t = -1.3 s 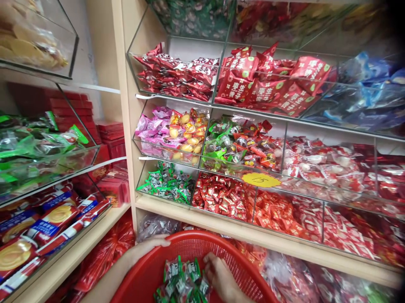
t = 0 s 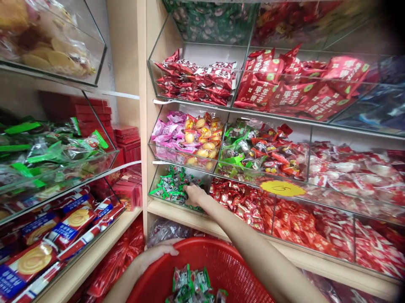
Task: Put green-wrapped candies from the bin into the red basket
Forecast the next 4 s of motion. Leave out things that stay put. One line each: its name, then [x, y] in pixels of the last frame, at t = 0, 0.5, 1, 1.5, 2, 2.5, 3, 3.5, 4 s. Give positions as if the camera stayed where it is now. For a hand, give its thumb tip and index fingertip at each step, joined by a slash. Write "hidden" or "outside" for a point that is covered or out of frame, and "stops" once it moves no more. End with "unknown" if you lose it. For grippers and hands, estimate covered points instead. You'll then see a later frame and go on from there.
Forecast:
red plastic basket: [199, 276] [202, 289] outside outside outside outside [201, 300] [195, 297] [196, 293]
green-wrapped candy: [185, 193] [186, 185] [221, 280] [221, 274] [226, 283] [203, 268] hidden hidden hidden
right hand: [185, 201]/[184, 192] [180, 193]/[182, 181] [215, 290]/[213, 274] [216, 282]/[215, 263] [218, 270]/[218, 270] [198, 269]/[197, 257] [177, 198]/[177, 187] [166, 197]/[173, 188] [164, 195]/[171, 188]

